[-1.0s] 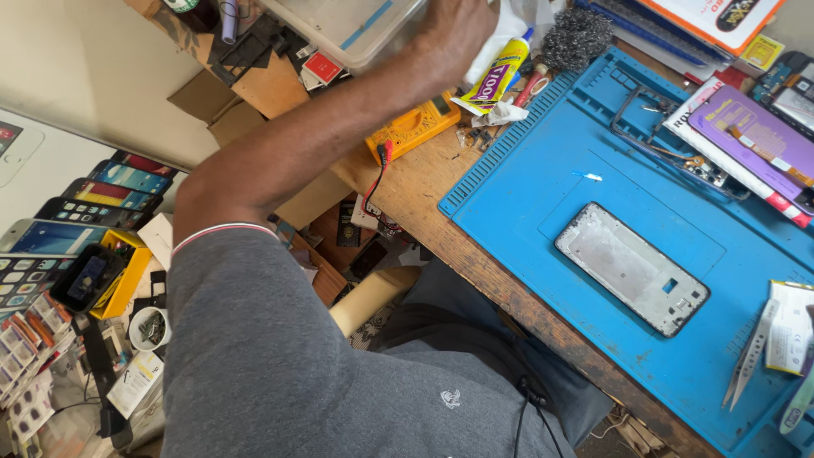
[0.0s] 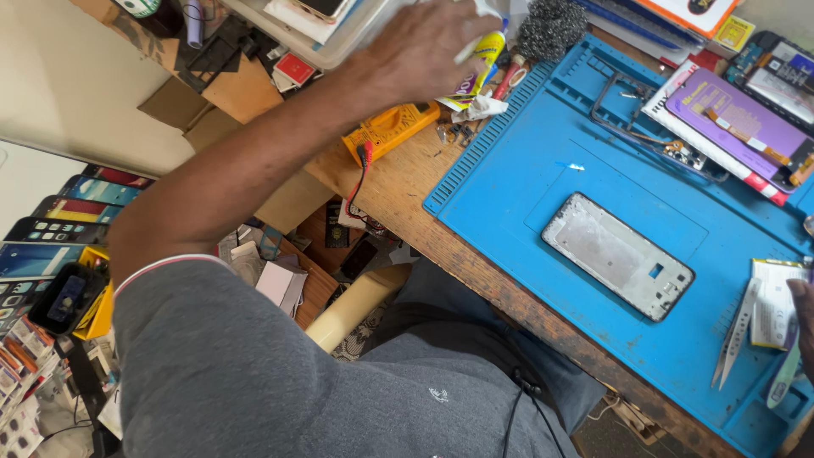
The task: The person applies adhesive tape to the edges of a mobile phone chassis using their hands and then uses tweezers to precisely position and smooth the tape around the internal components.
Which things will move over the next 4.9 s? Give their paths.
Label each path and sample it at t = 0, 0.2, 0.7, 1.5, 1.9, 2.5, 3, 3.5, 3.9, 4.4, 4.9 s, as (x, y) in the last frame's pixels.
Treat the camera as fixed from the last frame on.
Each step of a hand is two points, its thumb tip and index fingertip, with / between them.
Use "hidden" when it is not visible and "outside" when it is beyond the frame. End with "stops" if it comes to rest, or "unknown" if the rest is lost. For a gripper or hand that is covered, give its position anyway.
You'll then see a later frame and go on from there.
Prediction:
red adhesive tape roll: hidden hidden hidden hidden outside (745, 215) (728, 215) (719, 220) (716, 220) (706, 218) (692, 221)
left hand: (481, 68)/(489, 25) (487, 82)/(501, 38) (685, 122)/(746, 52) (659, 125)/(700, 85) (733, 218)/(790, 186) (728, 183)/(755, 177) (715, 192)/(739, 188) (716, 215)/(734, 205) (717, 222)/(736, 210) (716, 221)/(723, 206) (716, 219)/(721, 206)
right hand: (788, 159)/(774, 137) outside outside outside outside (804, 246)/(778, 237) (773, 243)/(757, 225) (749, 237)/(740, 246) (749, 236)/(743, 236) (735, 232)/(749, 223) (734, 234)/(734, 231)

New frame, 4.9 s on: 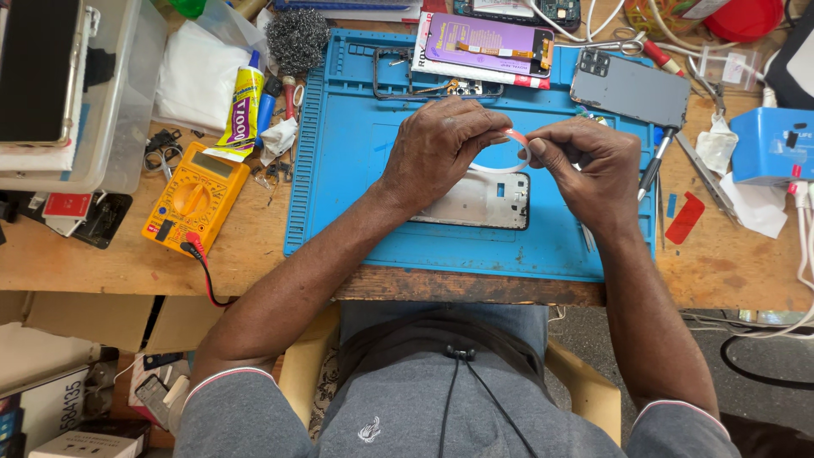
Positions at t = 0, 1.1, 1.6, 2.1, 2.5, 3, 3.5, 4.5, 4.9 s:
red adhesive tape roll: (497, 150) (519, 143) (523, 144) (516, 142) (517, 148) (520, 139) (534, 139) (520, 108) (504, 114)
left hand: (508, 141)/(508, 127) (497, 150)/(505, 150) (487, 132)/(489, 144) (493, 126)/(503, 132) (502, 142)/(508, 144) (503, 141)/(506, 128) (509, 161)/(520, 143) (508, 140)/(517, 110) (480, 98)/(493, 111)
right hand: (530, 142)/(530, 140) (541, 146)/(537, 135) (556, 153)/(539, 148) (547, 157)/(537, 152) (541, 158)/(537, 161) (554, 138)/(542, 138) (559, 117)/(541, 114) (499, 164)/(506, 144) (501, 163)/(500, 147)

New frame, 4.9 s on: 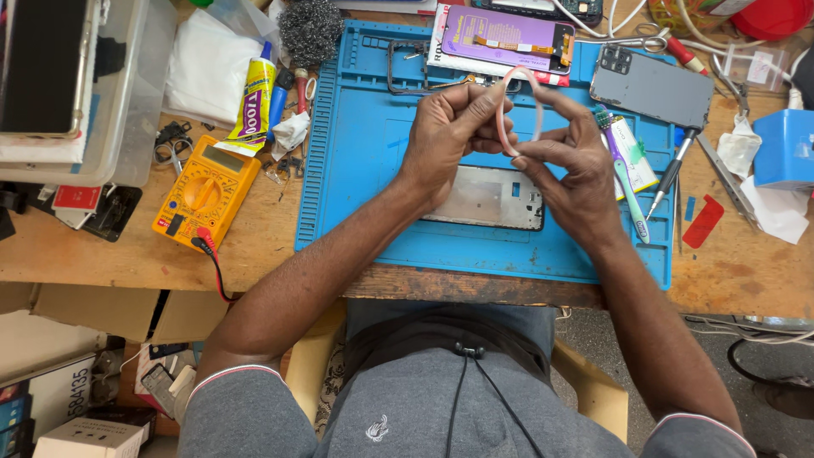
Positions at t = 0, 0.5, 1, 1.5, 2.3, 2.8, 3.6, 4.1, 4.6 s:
red adhesive tape roll: (519, 112) (500, 108) (500, 107) (500, 118) (500, 119) (499, 110) (497, 123) (496, 109) (496, 115)
left hand: (495, 94)/(508, 108) (490, 95)/(498, 82) (487, 105)/(492, 84) (496, 116)/(498, 107) (502, 114)/(512, 92) (480, 94)/(487, 87) (499, 120)/(503, 111) (485, 94)/(493, 74) (482, 92)/(488, 88)
right hand: (513, 162)/(513, 146) (529, 123)/(512, 122) (535, 122)/(520, 118) (530, 123)/(524, 131) (530, 120)/(518, 122) (534, 124)/(520, 124) (524, 125)/(517, 132) (527, 125)/(515, 122) (524, 128)/(510, 123)

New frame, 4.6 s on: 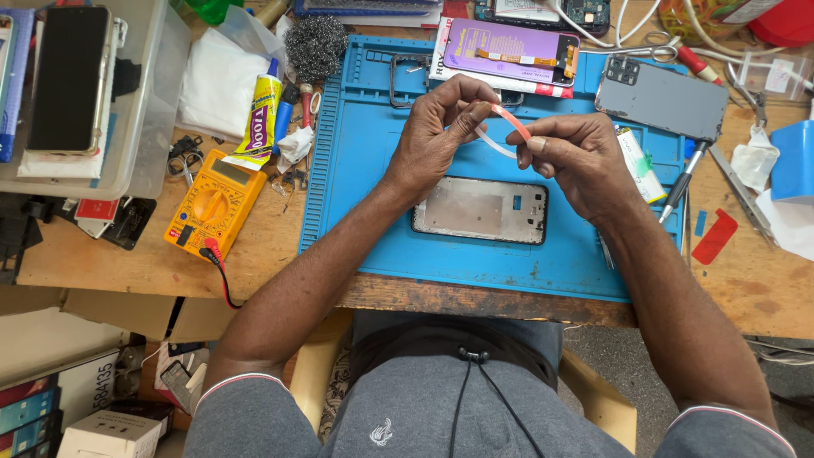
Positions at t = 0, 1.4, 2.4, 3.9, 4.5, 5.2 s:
red adhesive tape roll: (502, 131) (491, 144) (490, 146) hidden hidden hidden
left hand: (488, 109)/(495, 104) (498, 113)/(498, 115) (512, 133)/(514, 127) (466, 152)/(470, 136) (441, 176)/(445, 175) (423, 167)/(423, 177)
right hand: (530, 144)/(516, 138) (531, 128)/(528, 123) (582, 101)/(553, 102) (558, 143)/(559, 143) (537, 185)/(542, 183) (545, 192)/(559, 194)

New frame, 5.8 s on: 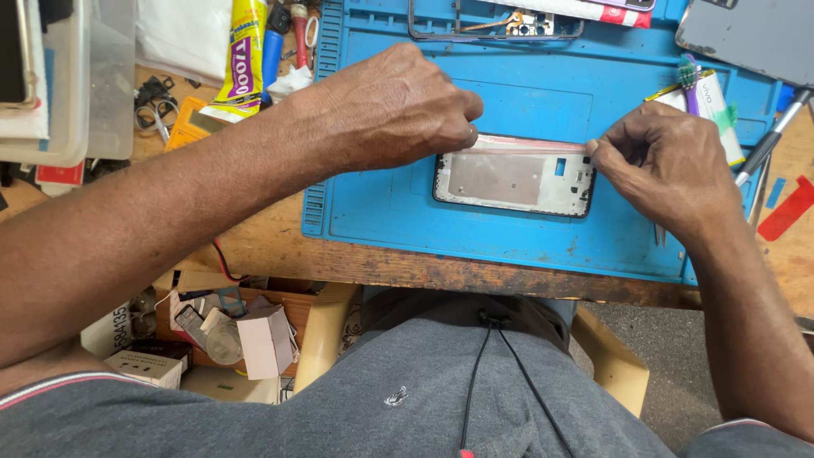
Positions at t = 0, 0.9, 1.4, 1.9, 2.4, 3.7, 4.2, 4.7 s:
left hand: (446, 122)/(442, 130) (447, 135)/(434, 135) (445, 140)/(428, 140) (441, 139)/(422, 137) (441, 140)/(420, 141) (440, 137)/(418, 135) stops

